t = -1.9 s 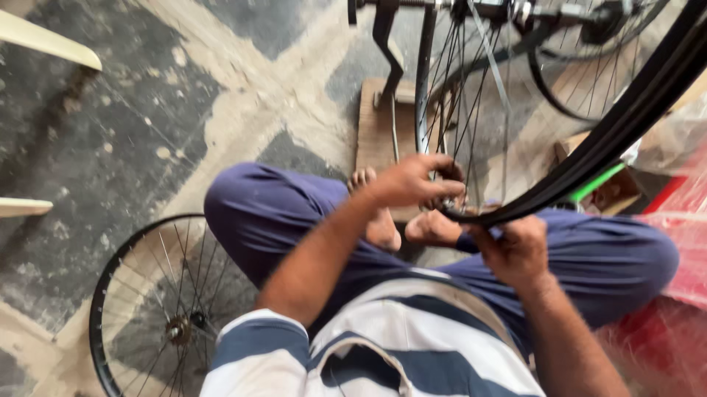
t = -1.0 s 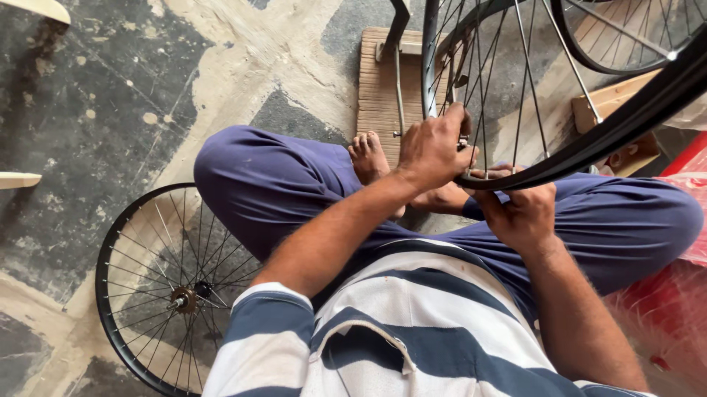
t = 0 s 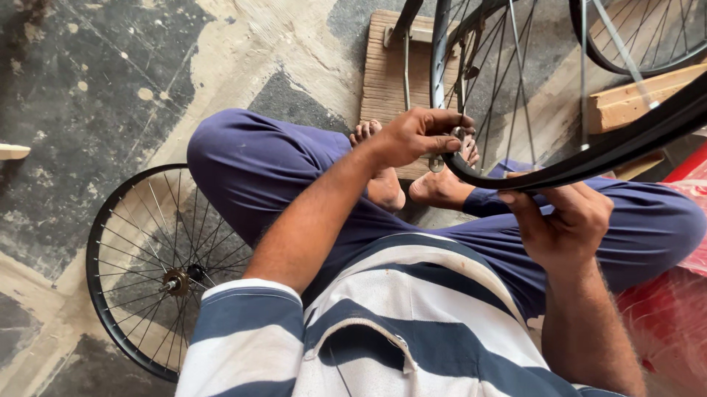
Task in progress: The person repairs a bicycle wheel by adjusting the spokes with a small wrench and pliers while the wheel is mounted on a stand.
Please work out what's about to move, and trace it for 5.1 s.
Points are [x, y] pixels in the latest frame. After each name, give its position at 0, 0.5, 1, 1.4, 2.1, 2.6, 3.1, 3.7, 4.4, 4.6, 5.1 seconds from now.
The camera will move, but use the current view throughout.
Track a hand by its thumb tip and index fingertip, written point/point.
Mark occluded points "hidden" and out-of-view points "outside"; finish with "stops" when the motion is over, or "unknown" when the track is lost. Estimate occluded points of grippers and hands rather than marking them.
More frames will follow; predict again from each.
black spoked bicycle wheel: [547, 61] [550, 58] [568, 6] outside outside outside [572, 37] [540, 58] [563, 33] [567, 29] [553, 50]
small metal spoke wrench: [458, 136] [463, 146] [467, 156] [470, 165] [463, 166] [459, 158] [463, 127] [459, 143] [476, 153] [485, 160] [471, 143]
left hand: [459, 146]/[472, 126] [456, 147]/[473, 138] [458, 155]/[474, 144] [474, 154]/[469, 148] [450, 161]/[466, 153] [475, 157]/[466, 138] [462, 131]/[474, 119] [452, 146]/[472, 130] [485, 167]/[494, 145] [478, 162]/[502, 150] [461, 90]/[455, 88]
right hand: [508, 182]/[515, 174] [497, 183]/[505, 173] [505, 190]/[507, 183] [499, 193]/[495, 187] [501, 197]/[500, 186] [487, 198]/[487, 181] [512, 190]/[510, 187] [526, 176]/[528, 177] [530, 183]/[526, 186] [554, 183]/[555, 181] [474, 154]/[469, 131]

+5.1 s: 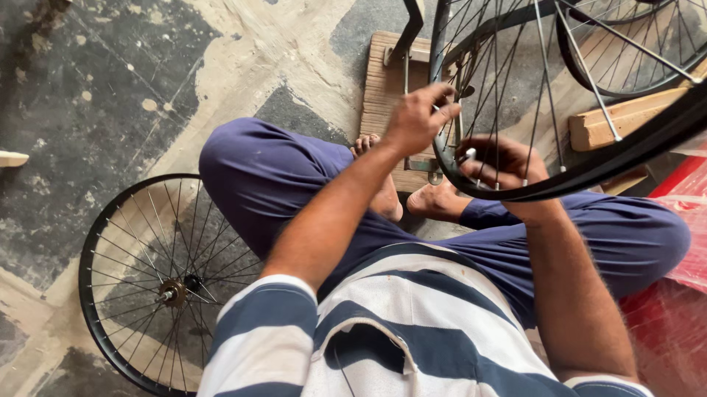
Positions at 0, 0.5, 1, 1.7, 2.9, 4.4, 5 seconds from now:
black spoked bicycle wheel: [547, 72] [538, 73] [549, 63] [554, 54] [530, 103] outside outside
small metal spoke wrench: [470, 156] [454, 137] [462, 147] [478, 159] [456, 151] [456, 169] [472, 146]
left hand: [461, 105]/[454, 103] [462, 116]/[458, 113] [476, 148]/[460, 130] [473, 157]/[489, 145] [473, 154]/[464, 136] [456, 175]/[468, 163] [475, 124]/[468, 112]
right hand: [472, 166]/[468, 144] [458, 146]/[451, 126] [454, 182]/[467, 165] [487, 189]/[491, 182] [487, 191]/[491, 185] [505, 208]/[505, 196] [432, 149]/[434, 134]

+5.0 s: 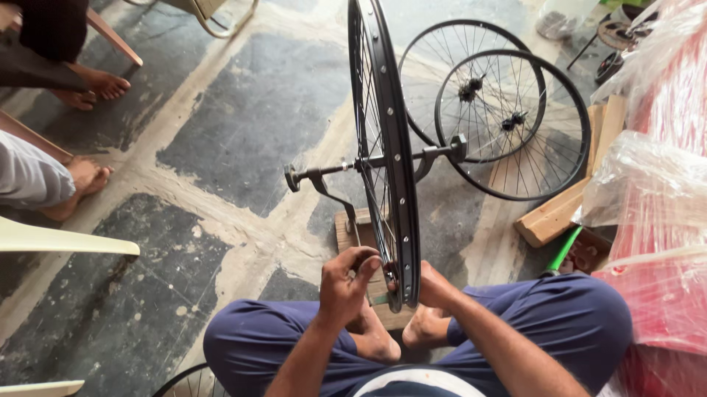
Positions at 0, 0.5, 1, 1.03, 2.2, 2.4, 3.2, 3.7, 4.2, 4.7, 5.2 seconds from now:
black spoked bicycle wheel: [383, 160] [368, 171] [414, 219] [415, 222] [429, 230] [426, 230] [432, 217] [428, 216] [429, 204] [410, 196] [410, 216]
small metal spoke wrench: [412, 271] [421, 256] [420, 280] [421, 283] [423, 292] [423, 290] [408, 278] [399, 278] [401, 275] [405, 287] [393, 265]
left hand: [379, 260]/[377, 254] [398, 319]/[392, 300] [395, 319]/[388, 304] [394, 319]/[388, 305] [393, 319]/[387, 303] [393, 320]/[388, 304] [397, 256]/[381, 231] [400, 254]/[381, 231] [408, 278]/[400, 274] [410, 290]/[417, 276] [393, 273]/[401, 260]
right hand: [390, 283]/[390, 270] [419, 260]/[416, 248] [423, 274]/[416, 270] [422, 273]/[416, 269] [410, 272]/[408, 271] [412, 267]/[409, 278] [409, 275]/[405, 267] [398, 281]/[398, 266] [415, 312]/[417, 296] [425, 309]/[423, 302] [426, 308]/[424, 304]

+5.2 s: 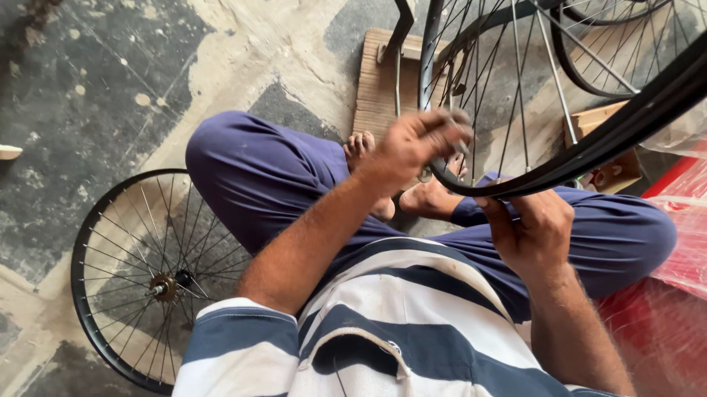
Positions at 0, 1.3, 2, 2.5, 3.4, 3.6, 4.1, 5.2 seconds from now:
black spoked bicycle wheel: [536, 66] [528, 98] [547, 37] [552, 45] [532, 73] [532, 71] [556, 33] outside
small metal spoke wrench: [456, 127] [459, 149] [450, 159] [465, 163] [442, 150] [447, 152] [459, 167] [417, 119]
left hand: [455, 138]/[466, 124] [482, 157]/[468, 138] [466, 164]/[449, 141] [464, 172]/[485, 159] [446, 159]/[456, 141] [447, 158]/[455, 147] [458, 169]/[470, 157] [429, 125]/[431, 117]
right hand: [486, 194]/[486, 189] [482, 188]/[494, 179] [463, 197]/[463, 187] [504, 189]/[509, 178] [509, 191]/[521, 180] [490, 191]/[495, 181] [514, 191]/[516, 184] [496, 200]/[499, 190]

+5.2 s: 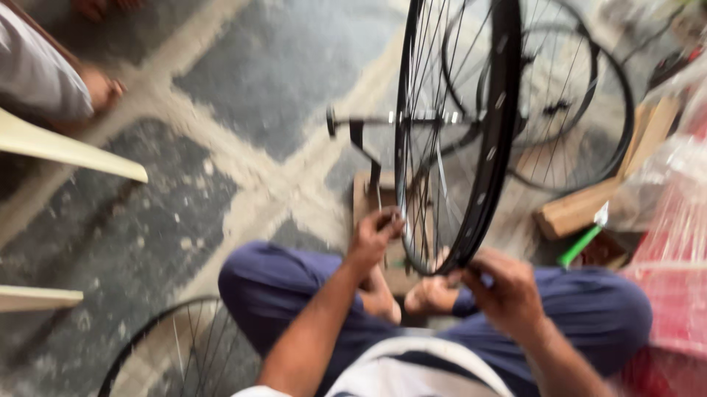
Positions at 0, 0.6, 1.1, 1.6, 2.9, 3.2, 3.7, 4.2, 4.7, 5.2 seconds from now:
black spoked bicycle wheel: [458, 119] [456, 180] [457, 177] [462, 160] [463, 123] [462, 126] [452, 121] stops
small metal spoke wrench: [395, 221] [424, 241] [425, 245] [430, 247] [420, 229] [419, 243] [422, 255] [420, 258] [419, 259] [421, 249]
left hand: [405, 223]/[406, 217] [426, 252]/[432, 235] [419, 250]/[434, 236] [444, 251]/[433, 246] [420, 223]/[421, 222] [422, 227]/[422, 226] [421, 247]/[428, 242] [431, 244]/[422, 244] [416, 253]/[427, 248] [437, 251]/[419, 242]
right hand: [461, 269]/[461, 261] [479, 249]/[483, 245] [466, 258]/[467, 256] [459, 268]/[454, 260] [438, 244]/[436, 231] [418, 254]/[420, 239] [434, 267]/[436, 255] [427, 278]/[426, 272] [428, 278]/[428, 266] [427, 280]/[423, 271]

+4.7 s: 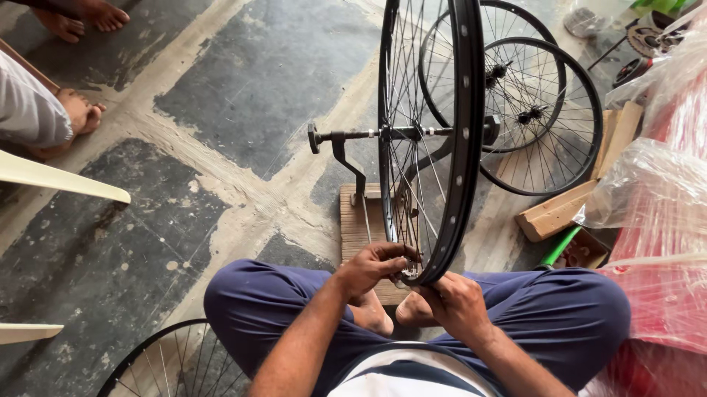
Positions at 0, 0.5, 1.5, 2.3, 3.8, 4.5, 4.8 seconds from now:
black spoked bicycle wheel: [430, 132] [429, 132] [426, 134] [436, 206] [434, 200] [451, 191] [449, 190]
small metal spoke wrench: [408, 268] [409, 258] [393, 251] hidden [428, 247] [409, 242] [405, 246]
left hand: [404, 263]/[414, 257] [425, 259]/[407, 252] [400, 255]/[395, 241] [399, 296]/[397, 273] [406, 268]/[403, 243] [398, 222]/[398, 214] [399, 226]/[399, 219]
right hand: [416, 286]/[416, 275] [416, 288]/[412, 280] [405, 255]/[398, 243] [452, 233]/[437, 227] [426, 247]/[423, 240] [415, 246]/[410, 234] [410, 249]/[406, 236]

